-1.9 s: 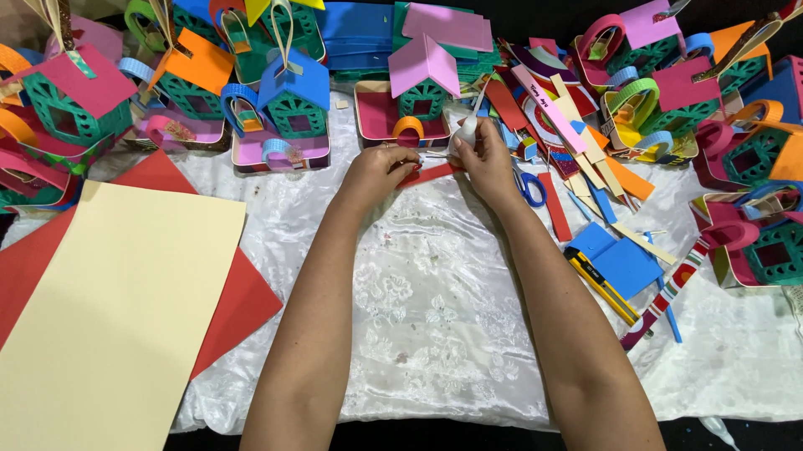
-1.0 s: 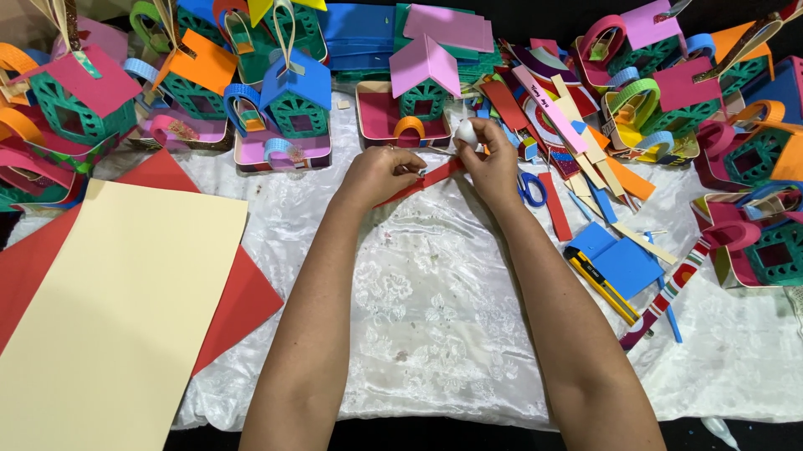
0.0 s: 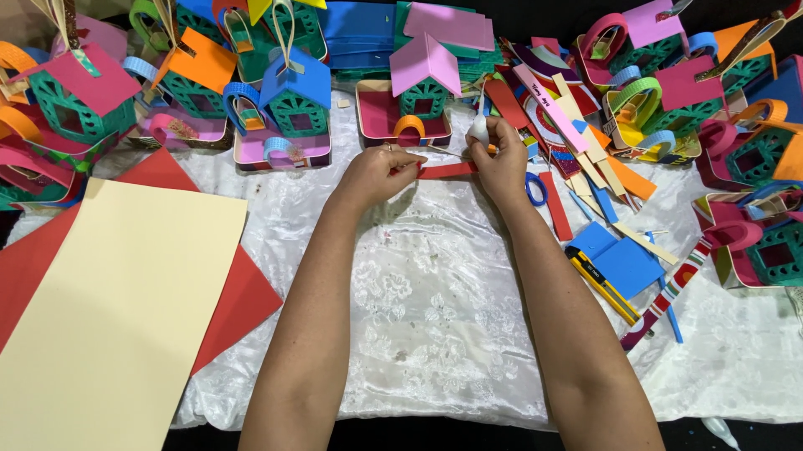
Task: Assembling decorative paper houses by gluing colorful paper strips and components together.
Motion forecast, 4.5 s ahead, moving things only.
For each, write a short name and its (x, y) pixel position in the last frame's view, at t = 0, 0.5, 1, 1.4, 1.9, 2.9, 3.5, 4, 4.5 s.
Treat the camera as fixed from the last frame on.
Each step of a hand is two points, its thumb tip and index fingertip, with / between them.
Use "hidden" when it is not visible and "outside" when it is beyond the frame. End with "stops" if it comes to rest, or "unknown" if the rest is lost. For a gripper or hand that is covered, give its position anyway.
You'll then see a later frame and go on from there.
small white glue bottle: (479, 129) (478, 128) (478, 129) (478, 128) (479, 128) (467, 103) (465, 108) stops
left hand: (415, 174)/(421, 165) (418, 177)/(423, 165) (420, 181)/(424, 169) (417, 171)/(422, 161) (416, 171)/(421, 167) (417, 173)/(422, 168) (417, 169)/(422, 162) (418, 170)/(427, 160) (423, 162)/(431, 151)
right hand: (471, 138)/(479, 123) (469, 140)/(476, 123) (469, 138)/(475, 124) (468, 139)/(475, 124) (468, 139)/(475, 124) (457, 121)/(470, 103) (466, 125)/(485, 98) (517, 198)/(529, 174) (523, 190)/(529, 175)

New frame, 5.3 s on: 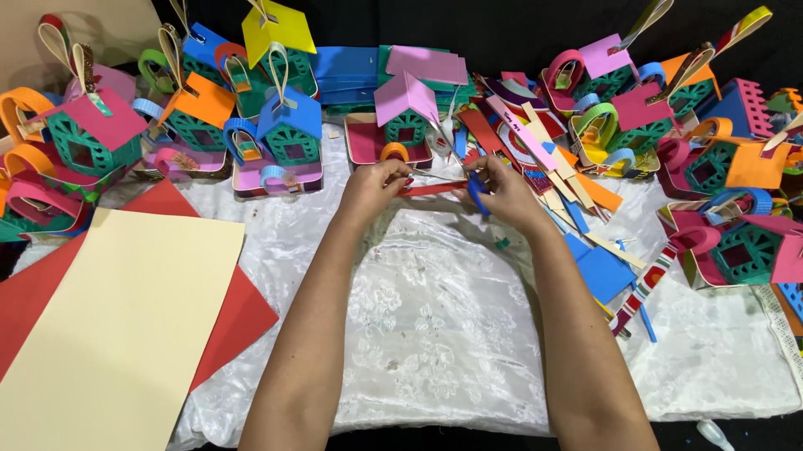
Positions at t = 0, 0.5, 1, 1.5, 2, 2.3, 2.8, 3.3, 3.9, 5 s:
blue-handled scissors: (474, 183) (472, 180) (447, 186) (449, 191) (446, 191) (446, 191) (445, 192) (446, 193) (452, 188) (447, 194)
left hand: (403, 182)/(410, 175) (402, 189)/(411, 179) (401, 188)/(402, 169) (402, 188)/(390, 167) (400, 188)/(389, 140) (399, 189)/(382, 131) (399, 189)/(382, 130) (399, 190)/(382, 129) stops
right hand: (457, 206)/(466, 174) (468, 189)/(478, 161) (456, 206)/(459, 180) (462, 217)/(463, 186) stops

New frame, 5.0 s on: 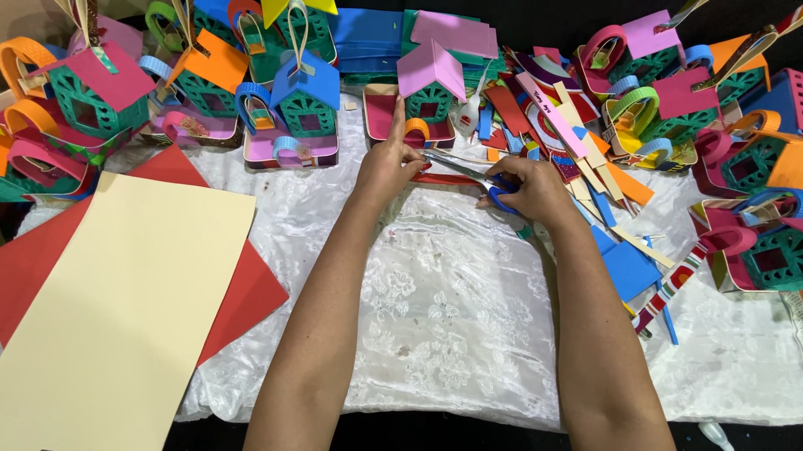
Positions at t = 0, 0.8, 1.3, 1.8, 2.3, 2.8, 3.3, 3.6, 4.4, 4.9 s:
blue-handled scissors: (483, 179) (483, 179) (483, 180) (486, 179) (503, 166) (527, 147) (526, 131) (518, 125) (523, 135) (523, 135)
left hand: (418, 169)/(400, 97) (418, 169)/(400, 97) (418, 169)/(402, 97) (424, 169)/(402, 96) (422, 165)/(429, 138) (427, 176)/(435, 165) stops
right hand: (484, 201)/(487, 172) (484, 204)/(489, 172) (488, 202)/(490, 173) (488, 202)/(494, 174) (495, 186)/(506, 157) (524, 166)/(536, 151) (519, 144)/(537, 130) (520, 146)/(530, 130) (453, 175)/(454, 160) (455, 182)/(455, 168)

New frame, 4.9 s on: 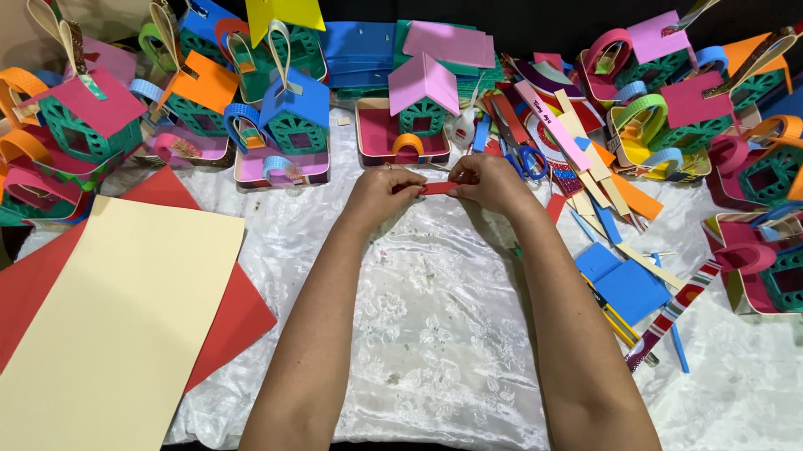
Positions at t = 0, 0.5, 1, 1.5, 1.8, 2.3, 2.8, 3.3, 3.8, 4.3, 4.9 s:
small white glue bottle: (462, 128) (462, 128) (462, 128) (462, 128) (462, 128) (462, 128) (462, 128) (462, 128) (463, 126) (500, 108) (485, 146)
right hand: (452, 198)/(451, 183) (451, 197)/(450, 183) (451, 197)/(450, 182) (452, 197)/(451, 182) (452, 195)/(451, 182) (452, 195)/(451, 181) (453, 197)/(453, 183) (451, 197)/(452, 182) (465, 140)/(483, 114) (492, 113)/(494, 105) (478, 150)/(479, 133)

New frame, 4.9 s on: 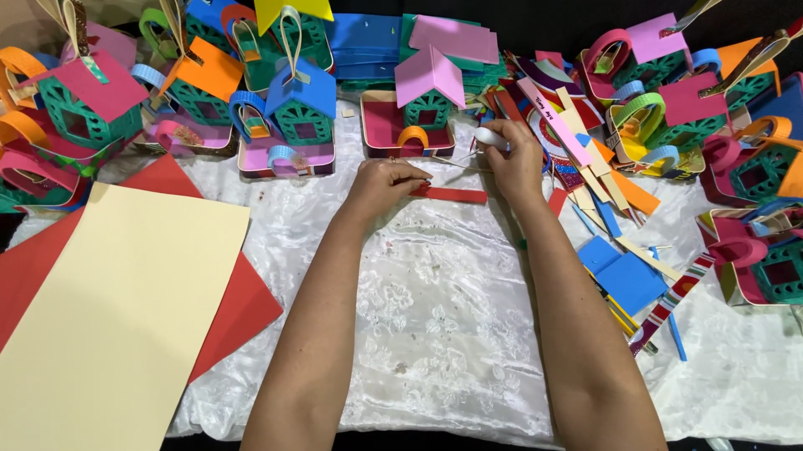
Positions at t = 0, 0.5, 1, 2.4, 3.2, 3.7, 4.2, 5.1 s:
left hand: (421, 186)/(427, 181) (419, 183)/(424, 176) (418, 182)/(416, 162) (418, 181)/(412, 172) stops
right hand: (482, 143)/(484, 127) (503, 140)/(496, 126) (499, 129)/(491, 122) stops

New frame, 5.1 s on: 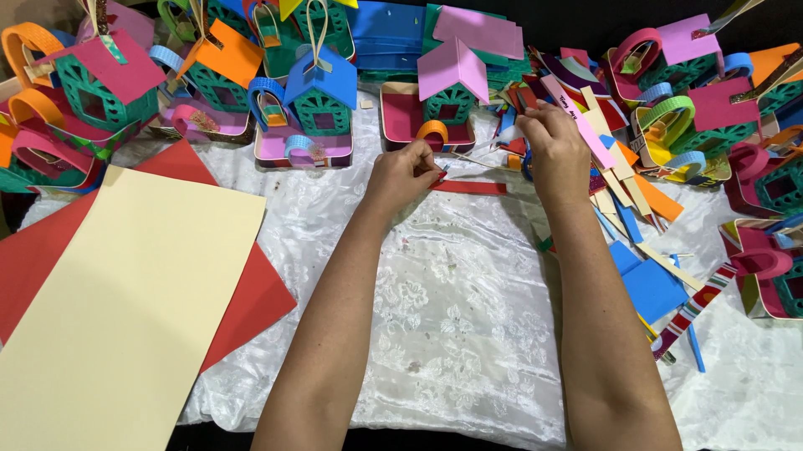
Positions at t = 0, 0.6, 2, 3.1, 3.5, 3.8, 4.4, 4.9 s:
small white glue bottle: (509, 134) (519, 133) (491, 116) stops
right hand: (526, 126)/(518, 121) (532, 130)/(529, 119) (486, 117)/(498, 105) (460, 169)/(459, 163) (452, 174)/(450, 165) (447, 181)/(446, 167) (443, 185)/(441, 167) (440, 186)/(439, 169)

